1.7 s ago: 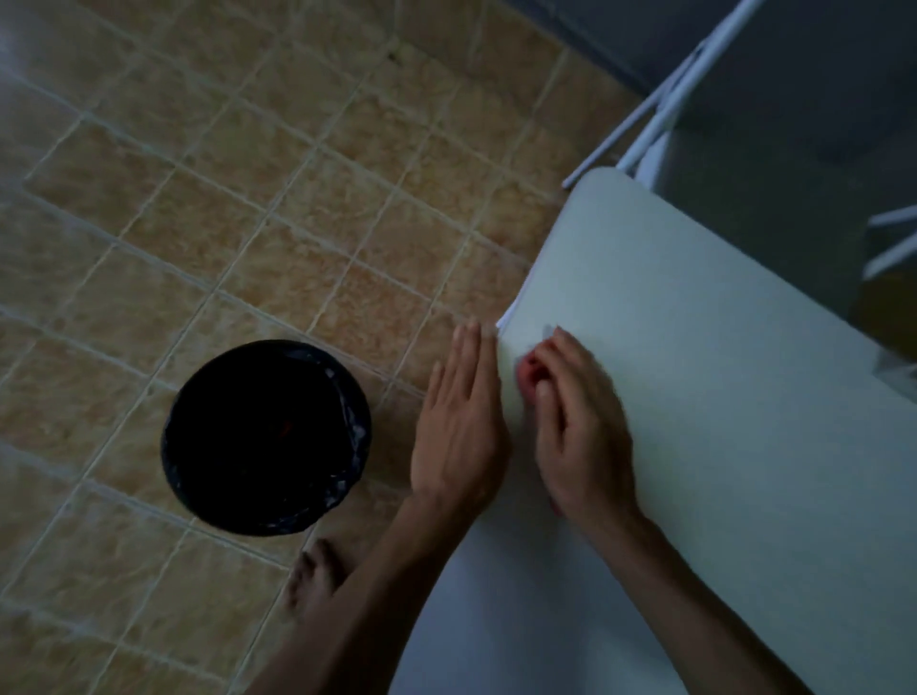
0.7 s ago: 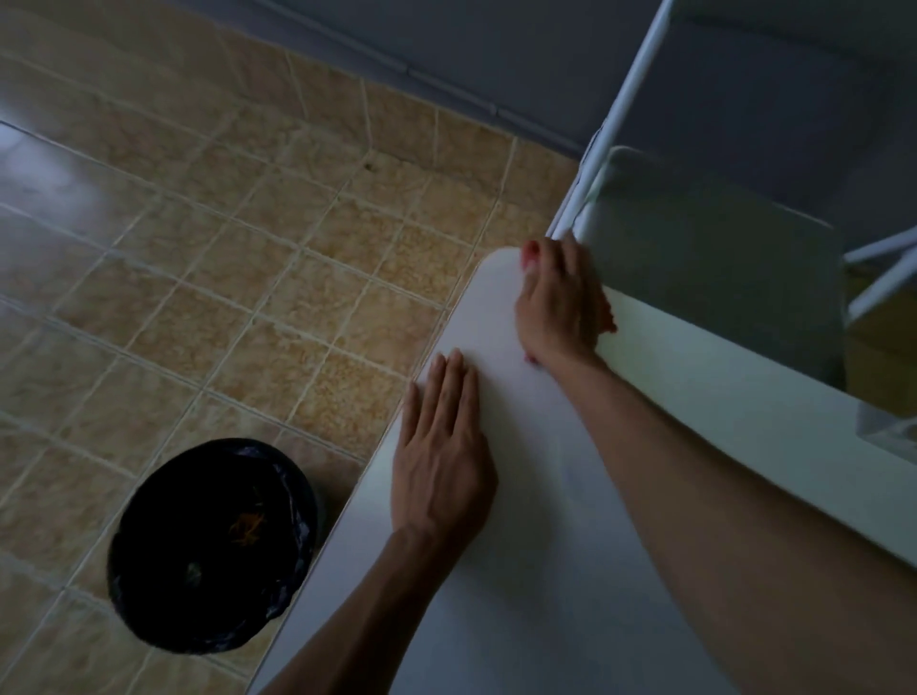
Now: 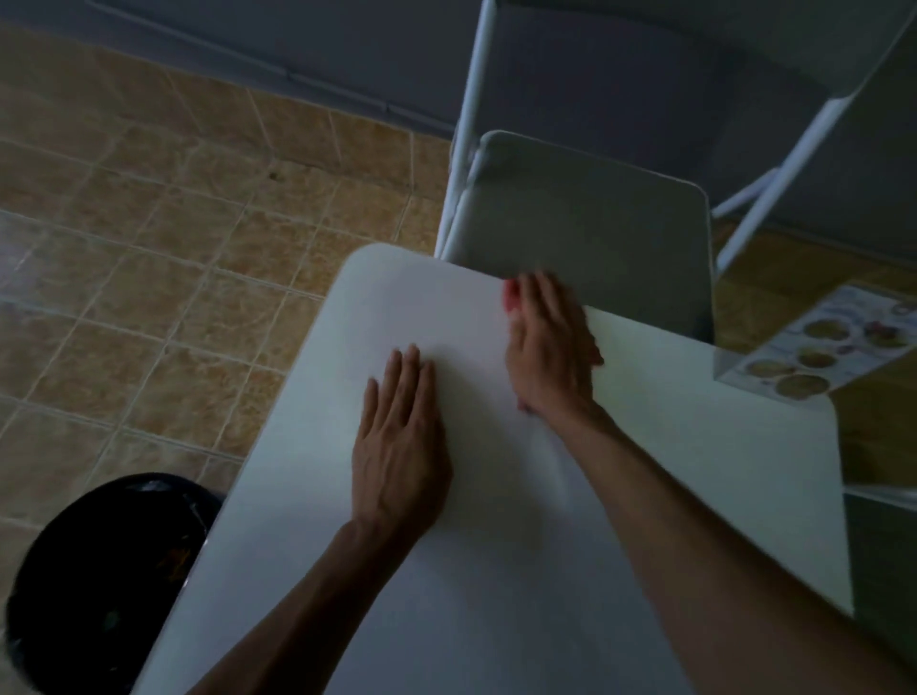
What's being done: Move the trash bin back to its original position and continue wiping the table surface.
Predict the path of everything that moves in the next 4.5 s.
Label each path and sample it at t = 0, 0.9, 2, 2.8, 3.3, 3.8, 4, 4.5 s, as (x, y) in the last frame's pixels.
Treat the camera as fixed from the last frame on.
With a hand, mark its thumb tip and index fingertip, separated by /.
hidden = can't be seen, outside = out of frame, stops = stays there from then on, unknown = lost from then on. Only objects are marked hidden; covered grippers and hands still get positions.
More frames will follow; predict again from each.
red cleaning cloth: (545, 318) (582, 364) (336, 395) (499, 461) (616, 346) (751, 495) (823, 500) (788, 539)
left hand: (428, 408)/(419, 357) (493, 409)/(470, 357) (315, 513)/(284, 461) (428, 503)/(411, 449) (560, 495)/(540, 437) (565, 499)/(537, 435) (613, 527)/(588, 462) (608, 531)/(589, 468)
right hand: (521, 316)/(528, 282) (555, 371)/(556, 324) (296, 419)/(284, 381) (482, 481)/(463, 437) (600, 355)/(596, 310) (726, 487)/(757, 447) (840, 482)/(861, 466) (792, 527)/(811, 494)

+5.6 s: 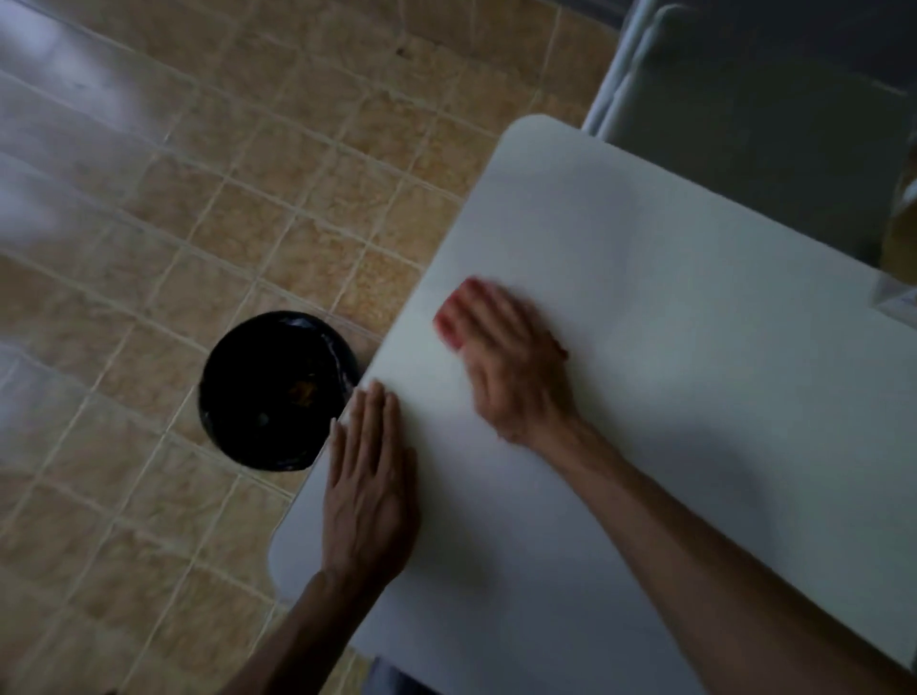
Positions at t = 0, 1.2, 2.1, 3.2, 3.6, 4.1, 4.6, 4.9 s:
red cleaning cloth: (490, 327) (558, 408) (892, 565) (869, 615) (742, 561) (604, 472) (494, 391) (375, 446)
left hand: (402, 448)/(382, 396) (497, 497)/(497, 441) (754, 611)/(745, 543) (673, 590)/(710, 540) (538, 606)/(534, 545) (405, 577)/(383, 522) (390, 580)/(366, 526) (324, 612)/(289, 562)
right hand: (472, 341)/(455, 302) (551, 424)/(534, 375) (866, 562)/outside (832, 628)/(868, 581) (718, 575)/(720, 520) (579, 482)/(583, 431) (460, 403)/(470, 352) (356, 470)/(338, 425)

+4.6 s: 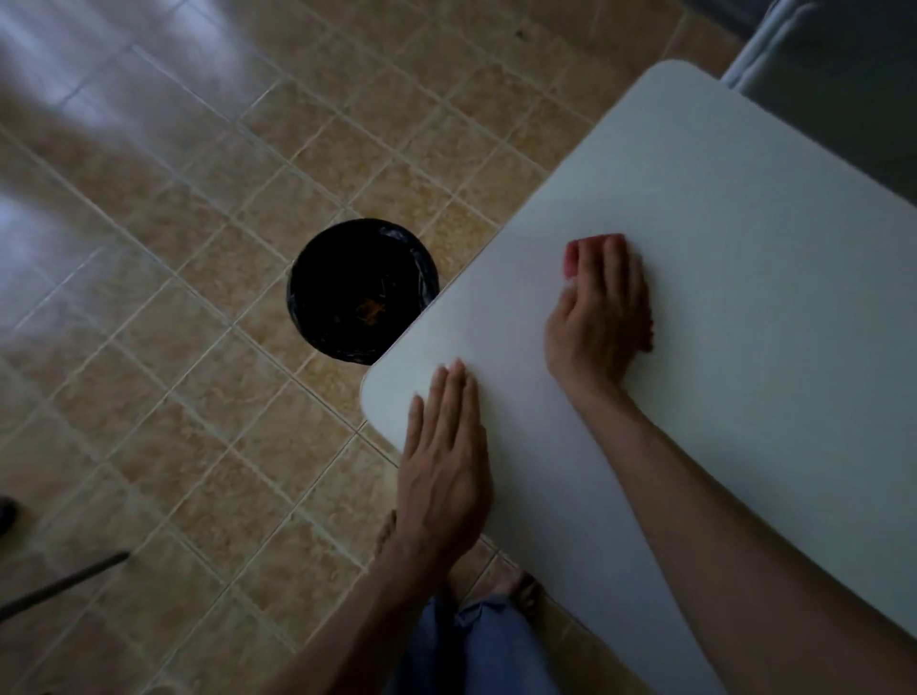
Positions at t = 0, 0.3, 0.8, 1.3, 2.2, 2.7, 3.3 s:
red cleaning cloth: (605, 281) (482, 309) (428, 406) (654, 460) outside outside outside
left hand: (474, 429)/(462, 375) (410, 441)/(381, 395) (372, 463)/(357, 408) (529, 445)/(521, 392) (733, 584)/(746, 525) stops
right hand: (572, 283)/(587, 245) (461, 326)/(452, 283) (400, 439)/(386, 385) (629, 477)/(645, 427) outside outside outside

